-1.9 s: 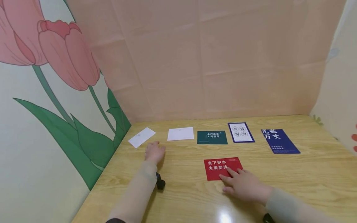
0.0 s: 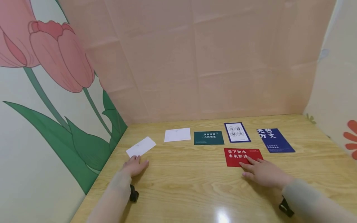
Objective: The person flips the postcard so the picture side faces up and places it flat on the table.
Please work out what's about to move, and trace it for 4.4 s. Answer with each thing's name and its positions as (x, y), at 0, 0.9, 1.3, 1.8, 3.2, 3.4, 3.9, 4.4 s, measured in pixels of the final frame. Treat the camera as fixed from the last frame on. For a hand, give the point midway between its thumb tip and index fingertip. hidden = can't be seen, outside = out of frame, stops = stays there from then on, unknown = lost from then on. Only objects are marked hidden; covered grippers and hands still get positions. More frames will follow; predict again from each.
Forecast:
red postcard with four lines of text and white back: (141, 147) (179, 164) (196, 172) (211, 179) stops
left hand: (149, 159) (180, 182) (196, 192) (211, 201) (205, 176) stops
right hand: (247, 173) (252, 168) (245, 165) (232, 176) stops

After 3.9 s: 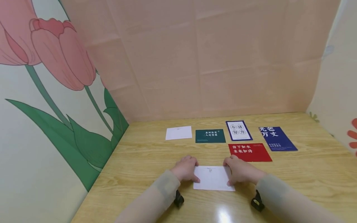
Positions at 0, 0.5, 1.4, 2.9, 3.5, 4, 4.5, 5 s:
red postcard with four lines of text and white back: (214, 178) (214, 177) (214, 177) (214, 168) (213, 164) (214, 159) (214, 156) (214, 156)
left hand: (206, 174) (206, 173) (206, 172) (204, 162) (203, 164) (203, 160) (202, 156) (202, 153)
right hand: (232, 176) (231, 175) (232, 174) (235, 162) (235, 163) (237, 158) stops

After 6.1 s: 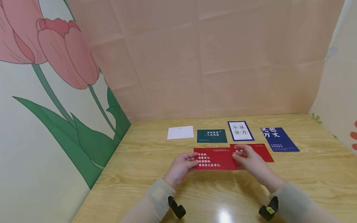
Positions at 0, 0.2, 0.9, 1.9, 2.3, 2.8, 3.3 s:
red postcard with four lines of text and white back: (215, 159) (215, 159) (214, 168) (213, 172) (213, 172) (211, 172) (205, 168)
left hand: (205, 157) (205, 158) (205, 162) (204, 168) (204, 168) (222, 182) (221, 189)
right hand: (240, 153) (238, 155) (233, 165) (232, 170) (231, 173) (229, 187) (228, 182)

